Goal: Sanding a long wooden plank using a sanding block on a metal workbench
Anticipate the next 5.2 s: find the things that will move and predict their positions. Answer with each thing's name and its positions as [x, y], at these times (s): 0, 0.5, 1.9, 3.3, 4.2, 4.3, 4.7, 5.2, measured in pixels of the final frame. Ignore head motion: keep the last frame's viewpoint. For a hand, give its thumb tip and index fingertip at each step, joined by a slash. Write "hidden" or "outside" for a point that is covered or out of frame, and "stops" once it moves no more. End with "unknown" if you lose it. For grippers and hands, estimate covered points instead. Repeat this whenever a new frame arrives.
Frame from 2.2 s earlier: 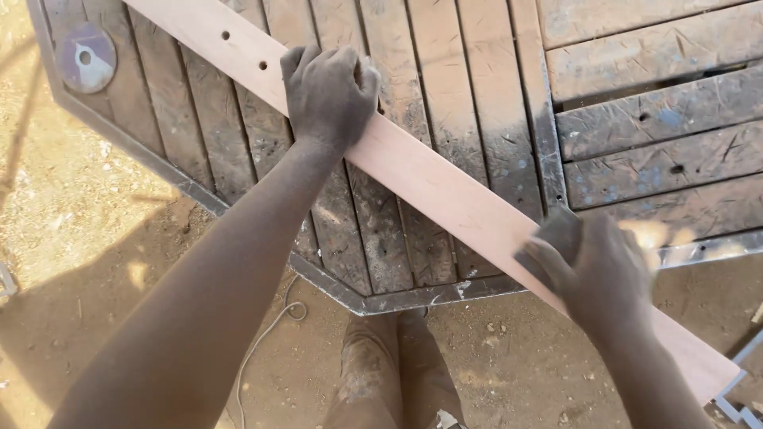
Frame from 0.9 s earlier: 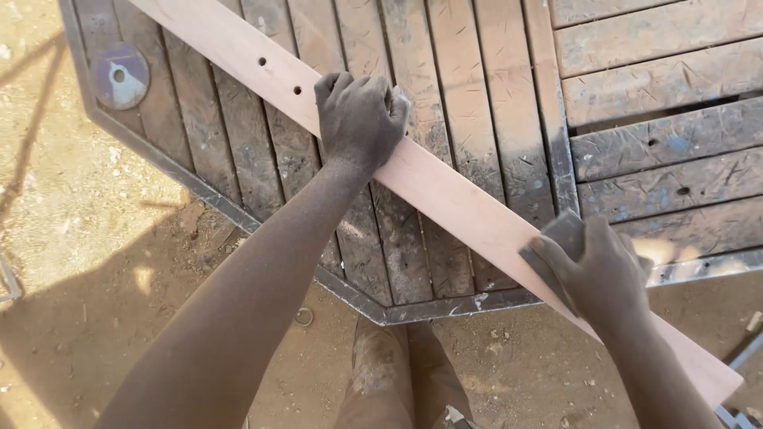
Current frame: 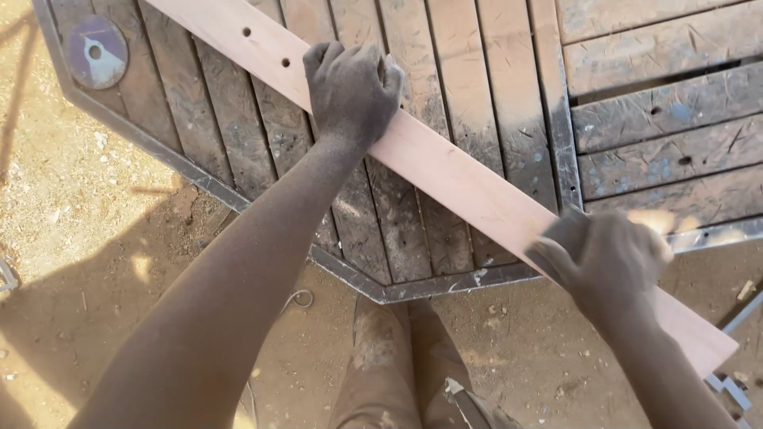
long pale wooden plank: [408, 145] [402, 143] [405, 148] [401, 148] [420, 144] [440, 175] [467, 194] [473, 199]
dark grey sanding block: [565, 241] [552, 252] [612, 294] [700, 349] [575, 260] [577, 275] [545, 230] [548, 257]
left hand: [391, 67]/[381, 84] [390, 64]/[379, 82] [388, 65]/[380, 81] [385, 57]/[375, 77] [475, 122]/[456, 122] [472, 124]/[456, 123] [468, 130]/[459, 133] [463, 130]/[455, 129]
right hand: [527, 239]/[580, 230] [511, 250]/[571, 234] [565, 294]/[622, 255] [697, 328]/[720, 345] [566, 251]/[585, 230] [574, 259]/[589, 235] [535, 224]/[546, 213] [538, 244]/[541, 213]

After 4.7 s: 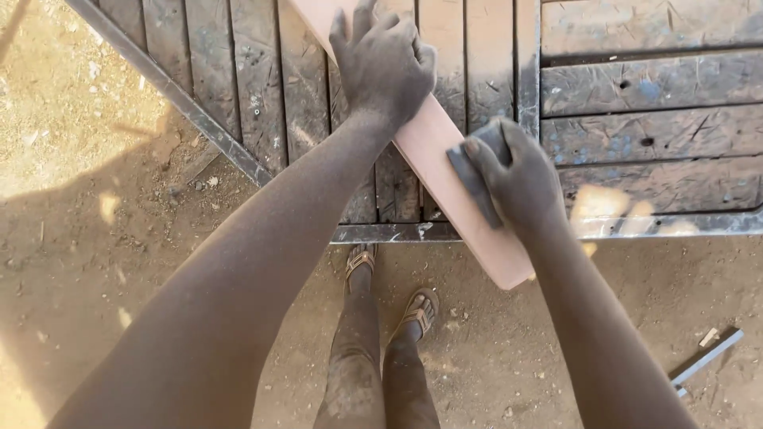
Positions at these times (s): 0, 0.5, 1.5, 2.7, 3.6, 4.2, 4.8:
long pale wooden plank: [414, 125] [418, 131] [418, 135] [425, 128] [421, 120] [372, 63] [321, 6]
dark grey sanding block: [482, 167] [480, 198] [529, 261] [519, 244] [510, 250] [463, 163] [414, 101]
left hand: [420, 49]/[412, 55] [415, 47]/[409, 49] [419, 47]/[413, 69] [415, 38]/[405, 56] [413, 35]/[406, 43] [408, 12]/[408, 16] outside
right hand: [470, 155]/[487, 153] [469, 176]/[483, 155] [528, 241]/[562, 218] [501, 227]/[551, 185] [498, 238]/[532, 200] [444, 148]/[481, 144] [395, 100]/[435, 68]

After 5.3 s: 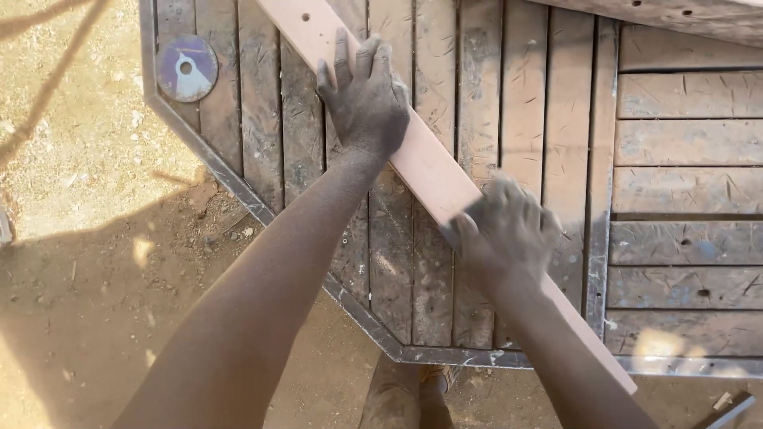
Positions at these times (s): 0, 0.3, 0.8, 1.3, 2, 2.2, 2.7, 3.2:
long pale wooden plank: [415, 155] [411, 143] [411, 148] [413, 139] [405, 133] [396, 130] [395, 139] [404, 131]
dark grey sanding block: [473, 224] [532, 310] [519, 272] [493, 235] [522, 255] [423, 128] [406, 113] [451, 170]
left hand: [396, 83]/[387, 45] [394, 75]/[383, 69] [392, 79]/[385, 70] [399, 70]/[392, 64] [390, 57]/[383, 56] [394, 57]/[388, 58] stops
right hand: [457, 217]/[491, 182] [530, 304]/[567, 260] [519, 266]/[550, 218] [490, 226]/[510, 190] [502, 249]/[522, 257] [424, 111]/[439, 85] [405, 83]/[419, 65] [443, 154]/[465, 132]

